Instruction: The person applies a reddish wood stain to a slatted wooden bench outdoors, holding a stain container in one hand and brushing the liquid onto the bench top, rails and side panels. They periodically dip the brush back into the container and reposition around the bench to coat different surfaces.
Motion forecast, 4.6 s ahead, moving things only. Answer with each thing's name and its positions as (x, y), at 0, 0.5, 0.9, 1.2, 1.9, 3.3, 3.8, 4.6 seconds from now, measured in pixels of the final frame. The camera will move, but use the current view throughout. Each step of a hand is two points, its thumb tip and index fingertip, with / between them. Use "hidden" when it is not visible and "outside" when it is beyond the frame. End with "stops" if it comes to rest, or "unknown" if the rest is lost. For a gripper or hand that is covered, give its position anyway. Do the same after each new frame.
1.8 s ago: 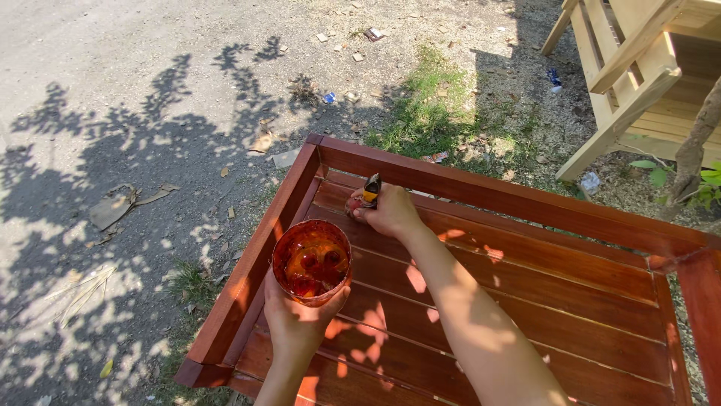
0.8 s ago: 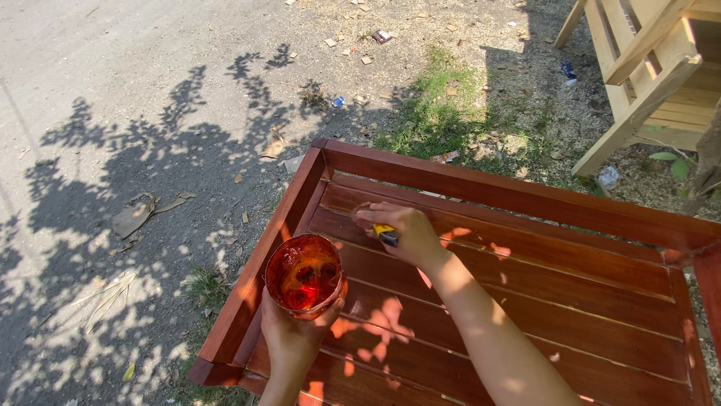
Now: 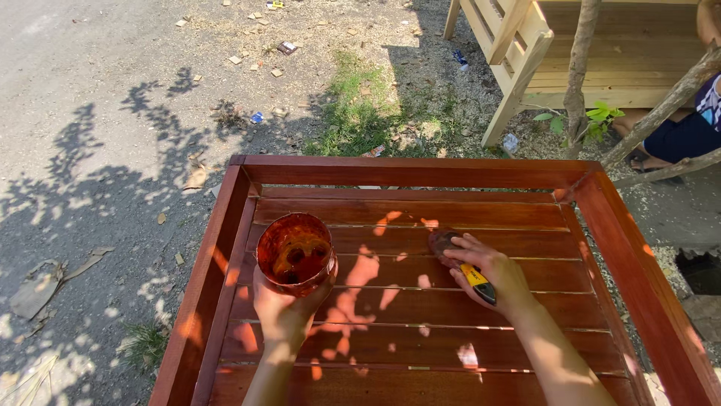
red-stained plastic cup: (295, 255) (342, 248) (364, 247) (376, 260) (389, 292) (428, 309) (419, 286) (282, 195)
paintbrush with yellow and black handle: (464, 266) (555, 263) (597, 217) (662, 221) (418, 298) (512, 328) (489, 289) (421, 209)
left hand: (312, 270)/(282, 243) (313, 247)/(338, 235) (385, 276)/(343, 235) (385, 295)/(350, 242) (397, 330)/(365, 262) (438, 339)/(397, 285) (426, 315)/(383, 269) (295, 249)/(247, 192)
right hand: (454, 270)/(448, 252) (544, 263)/(555, 246) (588, 197)/(596, 187) (668, 192)/(660, 191) (393, 296)/(407, 277) (515, 312)/(495, 300) (505, 274)/(490, 272) (446, 195)/(421, 193)

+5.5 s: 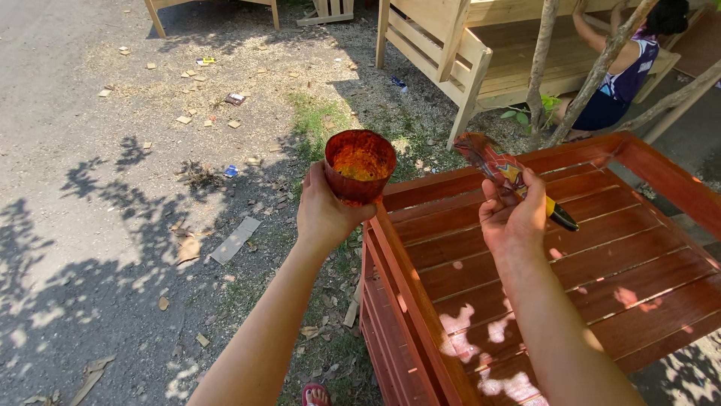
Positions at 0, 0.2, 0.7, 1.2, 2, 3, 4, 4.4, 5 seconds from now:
red-stained plastic cup: (359, 167) (359, 142) (380, 107) (423, 108) (478, 145) (493, 171) (500, 158) (496, 163) (473, 170)
paintbrush with yellow and black handle: (516, 180) (515, 170) (496, 144) (523, 123) (482, 170) (460, 188) (500, 165) (506, 171) (430, 168)
left hand: (373, 207)/(327, 161) (370, 180)/(333, 135) (379, 137)/(365, 102) (409, 129)/(418, 98) (460, 157)/(480, 138) (469, 173)/(500, 166) (476, 162)/(507, 156) (472, 165)/(504, 162) (448, 169)/(483, 169)
right hand: (530, 170)/(519, 167) (527, 158)/(521, 151) (506, 135)/(499, 136) (537, 112)/(529, 115) (485, 164)/(500, 177) (467, 184)/(468, 197) (505, 165)/(513, 166) (509, 171)/(520, 172) (434, 169)/(438, 172)

